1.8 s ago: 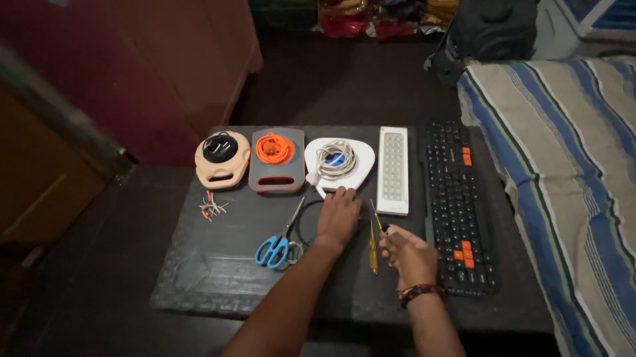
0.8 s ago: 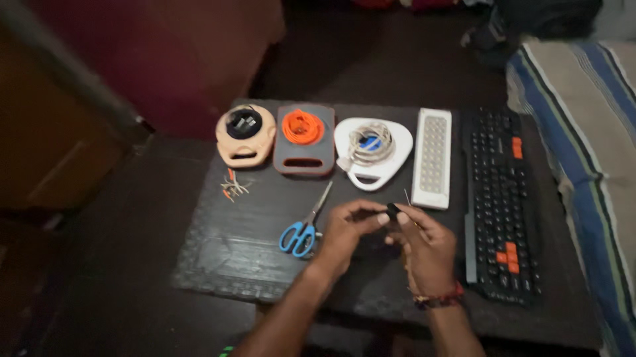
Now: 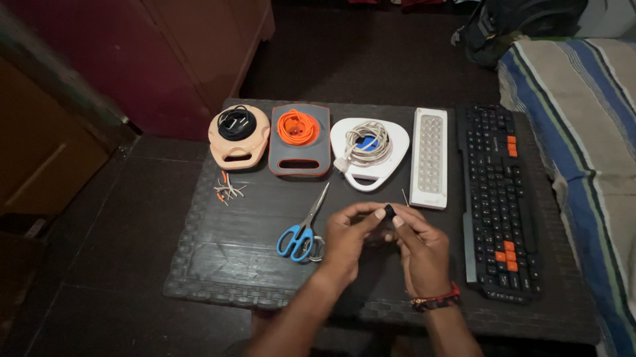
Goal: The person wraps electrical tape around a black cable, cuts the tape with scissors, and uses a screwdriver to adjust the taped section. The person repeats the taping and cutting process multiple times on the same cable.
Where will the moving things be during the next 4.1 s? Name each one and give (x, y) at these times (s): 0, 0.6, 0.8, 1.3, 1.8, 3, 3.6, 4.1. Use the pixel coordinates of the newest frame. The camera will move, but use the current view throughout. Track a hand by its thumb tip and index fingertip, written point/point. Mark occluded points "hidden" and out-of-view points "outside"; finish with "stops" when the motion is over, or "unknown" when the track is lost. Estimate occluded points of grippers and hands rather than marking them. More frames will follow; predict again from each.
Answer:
black neckband earphone cable: (385, 215) (388, 219) (386, 219) (384, 221) (387, 232) (384, 221) (380, 226) (383, 227)
left hand: (380, 213)/(383, 209) (385, 221)/(391, 202) (385, 219)/(388, 205) (383, 219)/(391, 207) (383, 228)/(392, 213) (374, 222)/(380, 213) (371, 224)/(382, 217) (376, 228)/(387, 223)
right hand: (398, 221)/(389, 209) (405, 220)/(393, 211) (401, 222)/(392, 215) (395, 223)/(392, 216) (394, 227)/(388, 229) (398, 221)/(392, 228) (386, 229)/(387, 223) (392, 230)/(394, 225)

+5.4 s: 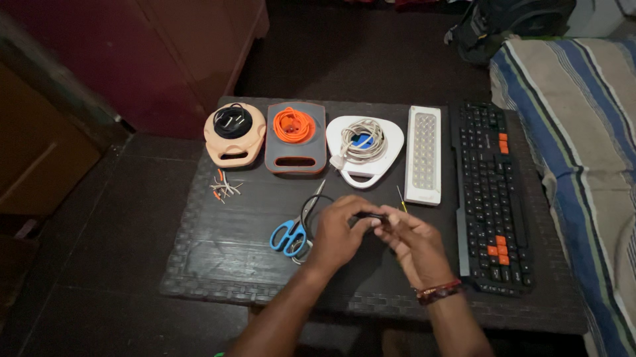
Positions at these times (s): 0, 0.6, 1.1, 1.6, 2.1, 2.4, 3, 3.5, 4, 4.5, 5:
left hand: (377, 220)/(377, 208) (381, 222)/(380, 212) (375, 212)/(377, 207) (378, 213)/(377, 208) (377, 210)/(371, 203) (380, 218)/(375, 213) (377, 214)/(375, 211) (380, 215)/(386, 211) (383, 220)/(382, 199) (377, 213)/(366, 189) (375, 214)/(375, 210)

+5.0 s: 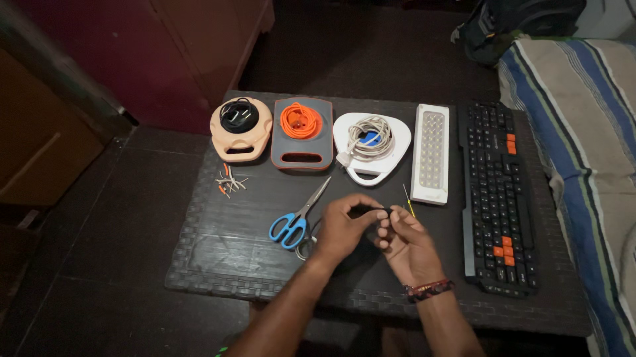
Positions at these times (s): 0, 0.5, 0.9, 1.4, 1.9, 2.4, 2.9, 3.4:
black neckband earphone cable: (372, 211) (370, 211) (369, 211) (370, 218) (344, 228) (351, 231) (380, 234) (389, 218)
blue-handled scissors: (298, 216) (298, 216) (298, 216) (298, 216) (298, 216) (298, 216) (299, 215) (312, 228)
left hand: (380, 213)/(380, 209) (378, 212)/(379, 208) (378, 216)/(379, 211) (374, 212)/(365, 185) (307, 205)/(292, 192) (328, 207)/(322, 204) (316, 217)/(313, 191) (317, 235)/(302, 212)
right hand: (397, 216)/(393, 210) (396, 215)/(386, 203) (397, 213)/(385, 209) (398, 210)/(389, 211) (385, 236)/(379, 220) (361, 245)/(368, 225) (401, 212)/(390, 213) (397, 217)/(395, 221)

